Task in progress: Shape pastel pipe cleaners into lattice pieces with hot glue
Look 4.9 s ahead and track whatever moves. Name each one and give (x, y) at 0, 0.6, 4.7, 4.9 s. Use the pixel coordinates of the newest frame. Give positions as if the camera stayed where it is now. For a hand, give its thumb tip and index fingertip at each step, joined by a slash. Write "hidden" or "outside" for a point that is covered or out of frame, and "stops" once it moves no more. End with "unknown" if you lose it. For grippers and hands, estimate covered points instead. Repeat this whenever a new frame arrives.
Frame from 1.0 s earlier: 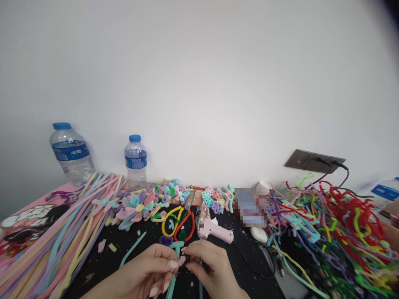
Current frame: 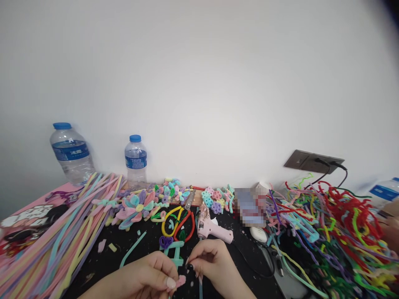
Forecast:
small pink pipe cleaner piece: (181, 281) (180, 253) (177, 242) (177, 243)
left hand: (176, 281)/(173, 285) (179, 256)/(175, 263) (174, 247)/(172, 251) (175, 246)/(172, 251)
right hand: (186, 266)/(188, 266) (194, 247)/(187, 252) unknown

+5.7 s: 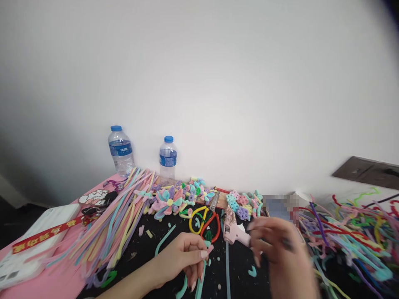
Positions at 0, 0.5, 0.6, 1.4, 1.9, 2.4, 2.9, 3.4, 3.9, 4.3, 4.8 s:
small pink pipe cleaner piece: (209, 248) (212, 260) (211, 260) (212, 258) (210, 259) (210, 258) (213, 250) (212, 260) (209, 263) stops
left hand: (211, 251)/(205, 261) (215, 260)/(207, 276) (215, 260)/(207, 276) (213, 258)/(206, 271) (212, 260)/(206, 273) (214, 257)/(205, 269) (213, 250)/(209, 268) (213, 255)/(213, 276) (208, 256)/(205, 277) (208, 258)/(213, 272) (207, 261)/(210, 278)
right hand: (260, 242)/(251, 233) (215, 249)/(215, 265) (215, 251)/(215, 266) (217, 252)/(215, 266) (216, 254)/(215, 264) (218, 254)/(216, 264) (223, 248)/(219, 258) (218, 257)/(216, 271) (214, 260)/(216, 275) (215, 255)/(219, 274) (214, 255)/(219, 274)

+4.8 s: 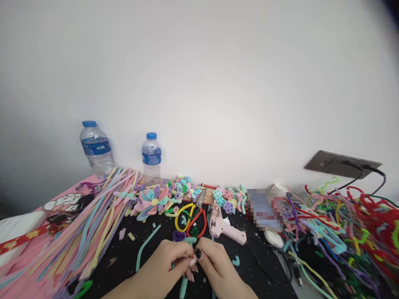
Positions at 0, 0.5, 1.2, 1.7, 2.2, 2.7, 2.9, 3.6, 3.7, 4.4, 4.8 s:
small pink pipe cleaner piece: (195, 259) (194, 262) (197, 258) (195, 246) (195, 245) (193, 254) (193, 257) (176, 211) stops
left hand: (191, 257)/(194, 273) (192, 258)/(192, 276) (196, 258)/(198, 269) (192, 245)/(196, 258) (191, 243)/(196, 254) (190, 250)/(195, 262) (191, 250)/(194, 264) (175, 216)/(178, 218) (175, 215)/(177, 217) stops
right hand: (198, 250)/(203, 268) (196, 252)/(204, 267) (200, 249)/(208, 265) (208, 239)/(205, 252) (208, 241)/(204, 242) (202, 250)/(198, 262) (203, 250)/(200, 262) (210, 227)/(213, 242) (202, 225)/(204, 239) (197, 204)/(200, 222) (191, 215)/(192, 222)

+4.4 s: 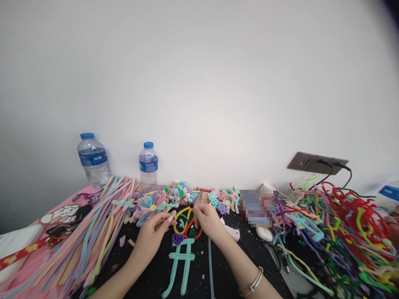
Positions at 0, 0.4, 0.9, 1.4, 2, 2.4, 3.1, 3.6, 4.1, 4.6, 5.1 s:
small pink pipe cleaner piece: (173, 214) (173, 212) (174, 212) (174, 216) (180, 220) (183, 223) (194, 248) (182, 242) (181, 223) (176, 214) (178, 220)
mint pipe cleaner lattice: (181, 260) (181, 260) (181, 260) (183, 252) (200, 254) (204, 257) (202, 256) (188, 246) stops
red and yellow scissors: (189, 216) (188, 217) (189, 215) (189, 213) (188, 217) (187, 217) (197, 213) (208, 207) (209, 218) (202, 242) (201, 245)
purple pipe cleaner coil: (178, 238) (178, 238) (178, 238) (177, 239) (185, 250) (186, 256) hidden hidden (177, 232) stops
left hand: (173, 217)/(174, 218) (173, 216)/(176, 217) (172, 216)/(174, 215) (175, 218)/(176, 222) (179, 221)/(182, 223) (181, 226)/(185, 230) (192, 249)/(193, 262) (182, 236)/(181, 245) (177, 224)/(180, 227) (176, 216)/(176, 224) (176, 222)/(178, 229)
right hand: (194, 206)/(197, 222) (189, 216)/(190, 223) (194, 218)/(193, 218) (180, 228)/(181, 226) (191, 221)/(196, 227) (186, 215)/(191, 226) (197, 210)/(194, 218) (208, 219)/(209, 217) (207, 233)/(209, 230) (203, 261)/(210, 247) (207, 260)/(213, 252)

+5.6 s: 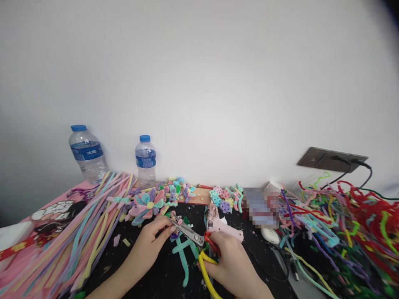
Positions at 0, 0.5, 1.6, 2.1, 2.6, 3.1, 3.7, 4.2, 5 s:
small pink pipe cleaner piece: (176, 222) (175, 224) (167, 219) hidden hidden hidden (185, 247) (185, 249) (185, 251)
red and yellow scissors: (201, 246) (200, 248) (210, 235) (228, 218) (225, 200) stops
pink hot glue gun: (220, 226) (220, 226) (220, 226) (220, 226) (220, 226) (219, 225) (230, 219) (226, 228) (219, 232)
left hand: (175, 225)/(170, 237) (176, 224)/(173, 237) (168, 219)/(170, 221) (164, 221)/(161, 231) (183, 196)/(187, 201) (187, 197)/(188, 202) (182, 246)/(187, 252) (182, 255)/(187, 263) (183, 252)/(188, 258)
right hand: (207, 261)/(212, 253) (205, 260)/(214, 261) (213, 243)/(220, 249) (230, 221)/(234, 223) (232, 204)/(229, 197) (229, 235)/(224, 213) (225, 228)/(221, 224) (218, 238)/(224, 243) (217, 246)/(222, 253)

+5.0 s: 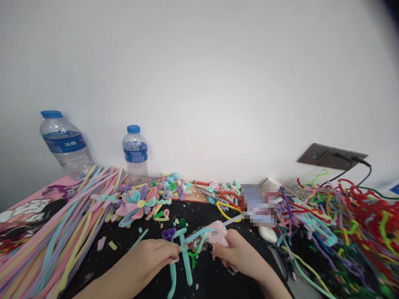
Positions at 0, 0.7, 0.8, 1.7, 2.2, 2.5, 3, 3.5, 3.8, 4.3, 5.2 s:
pink hot glue gun: (217, 235) (217, 235) (217, 235) (211, 229) (210, 228) (218, 229) stops
left hand: (176, 257)/(182, 263) (176, 256)/(181, 264) (175, 257)/(181, 264) (173, 255)/(181, 259) (173, 244)/(179, 248) (177, 249)/(181, 252) (178, 253)/(181, 256) (179, 250)/(182, 253) (174, 243)/(179, 249) (175, 250)/(182, 252) (177, 251)/(186, 253)
right hand: (213, 247)/(218, 255) (211, 246)/(220, 257) (213, 247)/(222, 257) (224, 240)/(214, 223) (217, 235)/(209, 224) (193, 254)/(184, 251) (191, 254)/(183, 257) (192, 248)/(186, 253) (198, 239)/(191, 245) (193, 240)/(187, 244) (193, 243)/(188, 248)

